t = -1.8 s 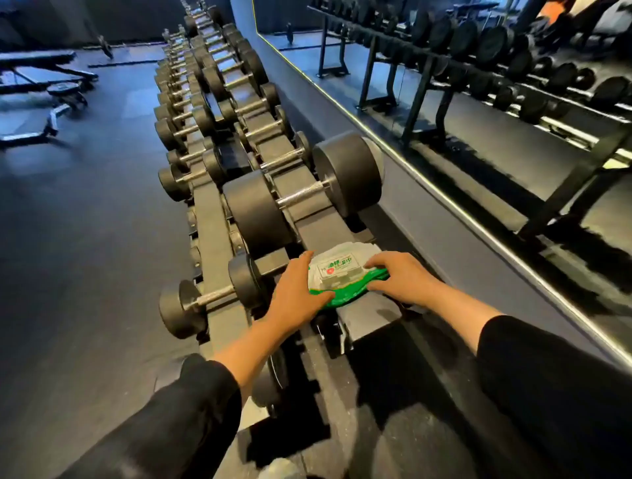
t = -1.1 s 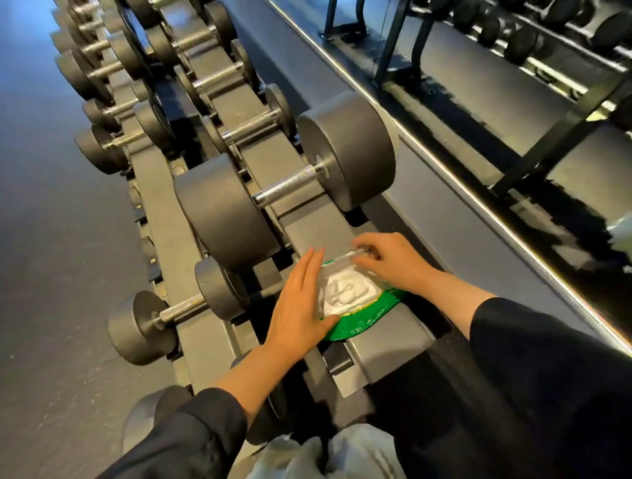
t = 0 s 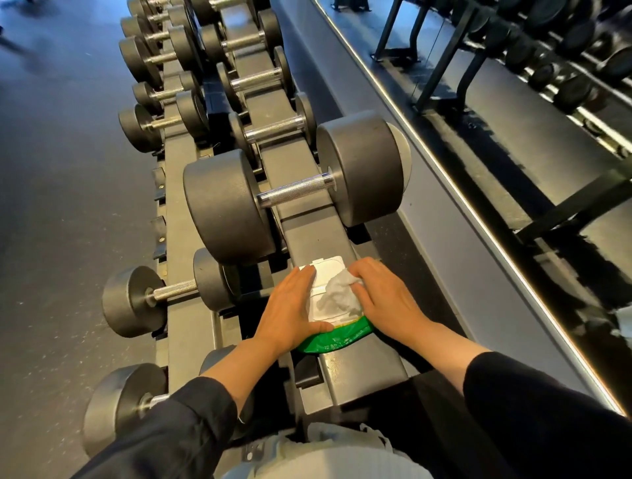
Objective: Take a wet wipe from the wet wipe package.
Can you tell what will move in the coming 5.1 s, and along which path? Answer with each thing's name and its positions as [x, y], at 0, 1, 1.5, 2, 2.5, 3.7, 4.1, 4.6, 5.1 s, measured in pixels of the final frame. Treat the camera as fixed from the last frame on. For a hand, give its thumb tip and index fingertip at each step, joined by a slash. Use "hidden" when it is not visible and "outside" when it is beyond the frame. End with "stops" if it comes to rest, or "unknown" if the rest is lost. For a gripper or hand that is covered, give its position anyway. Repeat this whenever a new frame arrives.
green and white wet wipe package: [329, 312] [330, 310] [336, 310] [340, 310] [342, 309] [334, 310] [329, 309] [335, 312] [346, 304]
white wet wipe: [341, 293] [354, 294] [352, 296] [375, 285] [405, 290] [395, 287] [348, 290] [363, 294] [331, 282]
left hand: [335, 324]/[313, 263] [343, 322]/[308, 248] [338, 321]/[301, 245] [332, 324]/[319, 269] [331, 329]/[331, 288] [345, 327]/[337, 280] [323, 320]/[313, 285] [338, 317]/[334, 285] [333, 279]/[312, 247]
right hand: [356, 281]/[352, 278] [362, 321]/[353, 311] [373, 296]/[373, 280] [414, 276]/[404, 277] [441, 292]/[430, 292] [418, 294]/[419, 290] [361, 324]/[344, 302] [374, 335]/[361, 304] [339, 281]/[331, 246]

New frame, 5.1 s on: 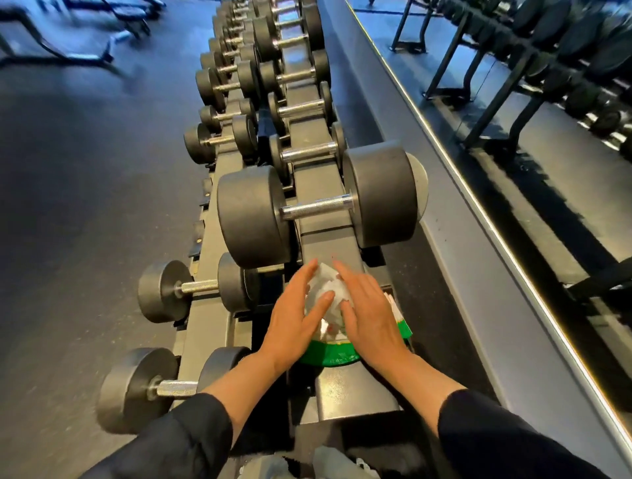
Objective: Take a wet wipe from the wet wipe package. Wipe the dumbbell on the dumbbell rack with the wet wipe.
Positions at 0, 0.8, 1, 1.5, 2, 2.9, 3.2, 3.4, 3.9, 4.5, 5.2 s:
white wet wipe: [328, 293] [158, 341] [95, 331] [133, 298] [150, 311] [162, 426] [190, 419] [198, 412] [176, 411] [191, 404] [194, 395]
white wet wipe: hidden hidden hidden [77, 316] [132, 302] hidden hidden hidden hidden [163, 375] [164, 371]
left hand: [331, 292]/[318, 260] [121, 353]/[125, 344] [20, 363]/[34, 366] [101, 308]/[70, 316] [138, 307]/[158, 294] [142, 397]/[171, 381] [154, 392]/[177, 388] [155, 394]/[178, 393] [159, 375]/[180, 371] [161, 371]/[180, 370] [161, 377]/[185, 360]
right hand: [337, 295]/[334, 260] [196, 328]/[168, 289] [152, 320]/[126, 294] [136, 303]/[135, 277] [143, 308]/[149, 298] [159, 434]/[175, 424] [189, 424]/[194, 417] [197, 412]/[201, 410] [174, 405]/[177, 401] [190, 402]/[193, 397] [189, 397]/[198, 391]

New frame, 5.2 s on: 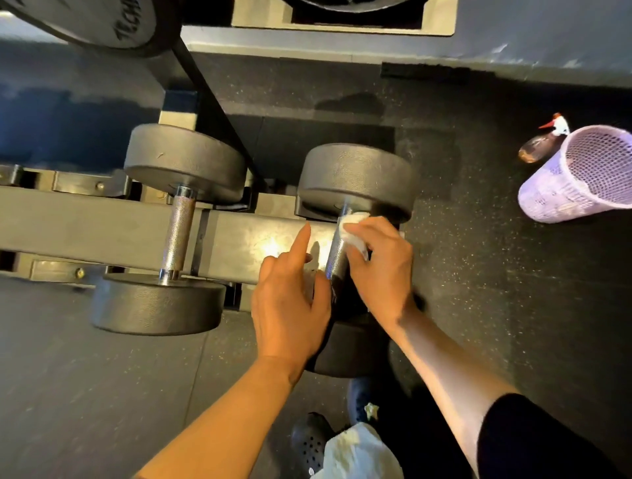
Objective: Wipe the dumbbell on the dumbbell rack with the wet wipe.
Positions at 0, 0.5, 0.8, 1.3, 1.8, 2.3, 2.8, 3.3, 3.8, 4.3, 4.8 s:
white wet wipe: [353, 230] [347, 230] [328, 254] [325, 217] [314, 266] [206, 226] [197, 212] [194, 217] [190, 258] [159, 199] [164, 262]
white wet wipe: [312, 263] [308, 283] [298, 279] [185, 243] [156, 261] [140, 253] [133, 253] [128, 253] [128, 250] [127, 252] [110, 251]
left hand: [318, 272]/[305, 224] [318, 271]/[304, 231] [310, 269]/[303, 227] [237, 257]/[248, 225] [207, 290]/[226, 220] [155, 253]/[143, 209] [142, 251]/[138, 209] [136, 249]/[135, 209] [134, 248]/[136, 210] [134, 247]/[135, 209] [114, 244]/[118, 212]
right hand: [353, 239]/[349, 225] [349, 235]/[341, 221] [338, 265]/[328, 261] [338, 249]/[322, 217] [328, 284]/[313, 267] [217, 233]/[205, 221] [200, 212]/[190, 210] [201, 220]/[194, 209] [185, 266]/[174, 256] [164, 197]/[163, 188] [174, 270]/[159, 263]

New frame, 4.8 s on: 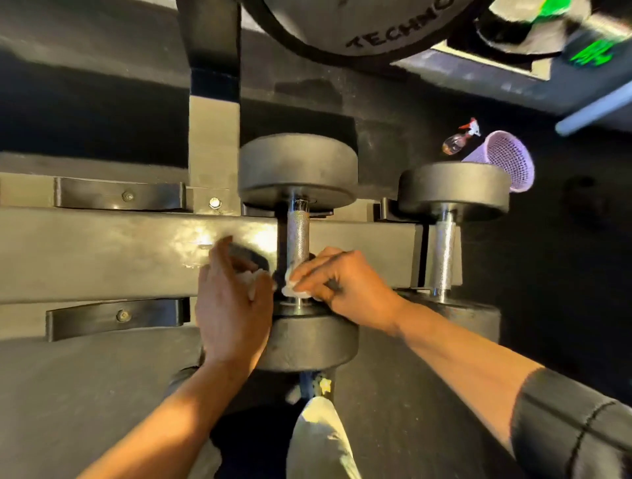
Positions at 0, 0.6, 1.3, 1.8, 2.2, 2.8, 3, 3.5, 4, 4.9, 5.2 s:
white wet wipe: [295, 283] [285, 216] [281, 219] [283, 259] [290, 260] [326, 239] [300, 218] outside outside outside outside
white wet wipe: [250, 282] [239, 284] [249, 293] [248, 293] [263, 282] [277, 267] [264, 261] outside outside outside outside
left hand: [264, 274]/[237, 234] [249, 281]/[232, 232] [261, 282]/[241, 237] [259, 284]/[237, 239] [276, 271]/[250, 226] [300, 256]/[259, 207] [286, 250]/[246, 198] outside unknown
right hand: [309, 290]/[293, 286] [301, 248]/[282, 237] [299, 247]/[288, 244] [302, 274]/[279, 267] [310, 274]/[284, 266] [320, 240]/[314, 232] [294, 222]/[289, 211] outside outside outside outside

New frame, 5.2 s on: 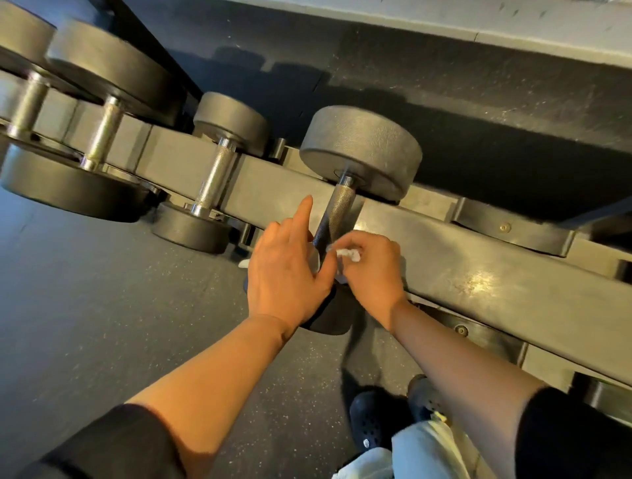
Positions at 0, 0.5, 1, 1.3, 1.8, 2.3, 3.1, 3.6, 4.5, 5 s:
white wet wipe: [346, 258] [341, 205] [333, 243] [344, 222] [327, 185] [320, 202] [323, 188] [318, 206] [328, 231] [360, 205]
white wet wipe: [313, 259] [308, 257] [306, 256] [306, 256] [270, 239] [273, 227] [275, 237] [275, 236] [276, 236] [290, 235]
left hand: [335, 250]/[304, 197] [326, 250]/[297, 202] [321, 245]/[293, 203] [321, 249]/[294, 200] [295, 224]/[267, 168] [284, 221]/[269, 185] [276, 223]/[270, 191] [276, 229]/[272, 193] [287, 230]/[273, 184] [306, 227]/[301, 183]
right hand: [337, 255]/[329, 252] [345, 210]/[339, 194] [333, 240]/[326, 225] [341, 223]/[332, 212] [333, 203]/[326, 185] [325, 216]/[320, 210] [330, 211]/[323, 201] [329, 226]/[315, 210] [351, 241]/[324, 226] [357, 205]/[351, 193]

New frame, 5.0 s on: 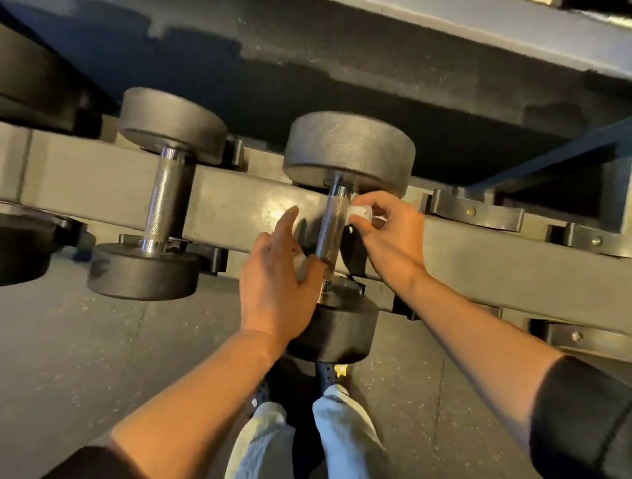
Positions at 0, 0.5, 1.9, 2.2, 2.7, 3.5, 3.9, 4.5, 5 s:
white wet wipe: [359, 214] [363, 243] [189, 175] [177, 218] [179, 166] [158, 192] [143, 152] [147, 196] [130, 192]
white wet wipe: [300, 265] [299, 264] [125, 231] [123, 230] [122, 230] [124, 231] [121, 228] [122, 228] [86, 238]
left hand: [319, 254]/[298, 201] [320, 258]/[304, 204] [145, 215]/[117, 174] [144, 216]/[118, 176] [139, 221]/[117, 177] [138, 218]/[119, 181] [127, 218]/[114, 182] [135, 220]/[108, 176] [95, 222]/[68, 188]
right hand: [354, 215]/[349, 203] [355, 250]/[353, 238] [180, 180]/[173, 173] [175, 223]/[161, 220] [174, 163]/[171, 151] [156, 200]/[143, 176] [144, 163]/[142, 152] [162, 211]/[141, 193] [141, 202]/[126, 189]

